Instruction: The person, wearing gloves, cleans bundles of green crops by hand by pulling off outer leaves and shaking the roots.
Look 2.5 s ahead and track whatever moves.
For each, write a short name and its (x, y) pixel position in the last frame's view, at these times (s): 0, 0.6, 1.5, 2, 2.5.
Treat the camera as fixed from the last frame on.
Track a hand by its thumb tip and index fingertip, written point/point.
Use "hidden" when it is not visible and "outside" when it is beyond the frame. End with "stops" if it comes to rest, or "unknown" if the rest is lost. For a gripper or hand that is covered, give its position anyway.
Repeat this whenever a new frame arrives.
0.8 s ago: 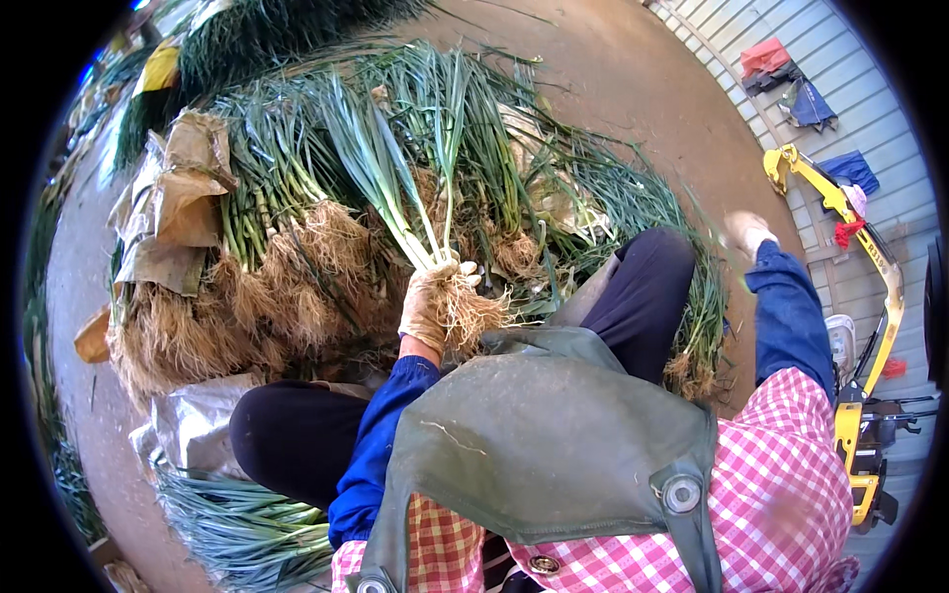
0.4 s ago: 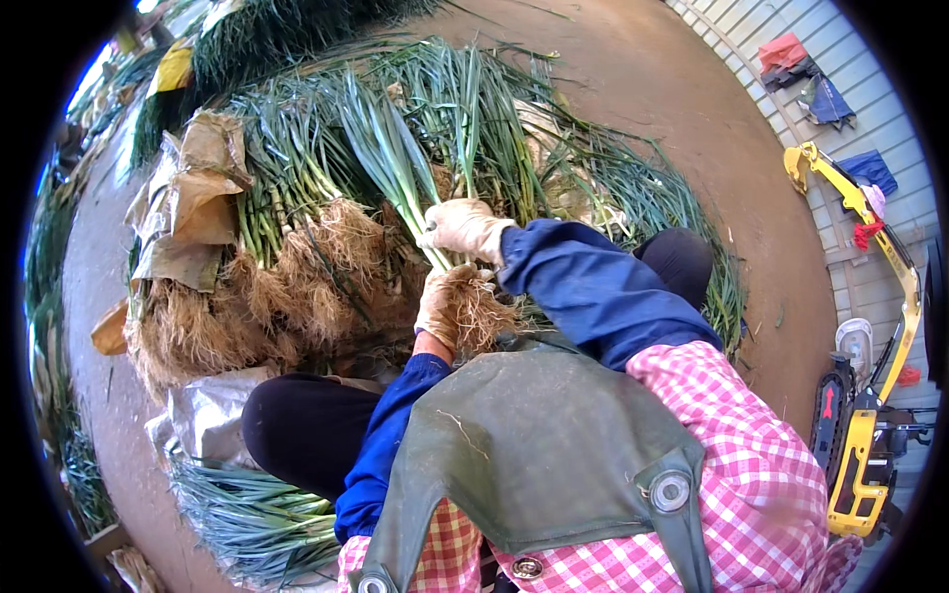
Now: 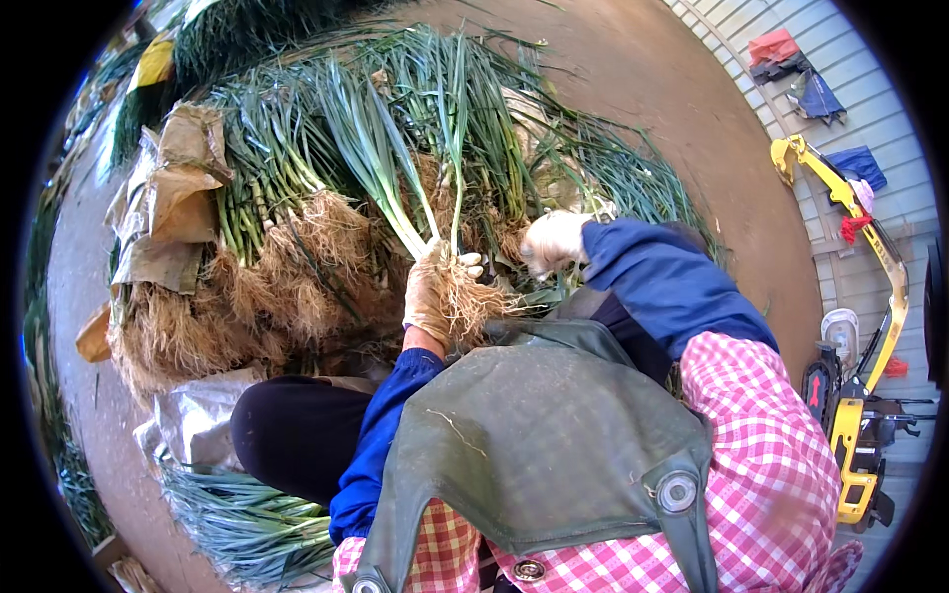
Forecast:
bunch of green leeks with roots: (414, 216) (413, 213) (412, 213) (410, 213) (405, 198)
left hand: (435, 244)/(449, 247) (451, 252)/(457, 249) (451, 259)/(456, 255) (443, 253)/(450, 242) (445, 243)/(451, 240)
right hand: (510, 266)/(516, 271) (439, 220)/(442, 234) (435, 238)/(445, 247) (470, 280)/(480, 284) (438, 181)/(453, 195)

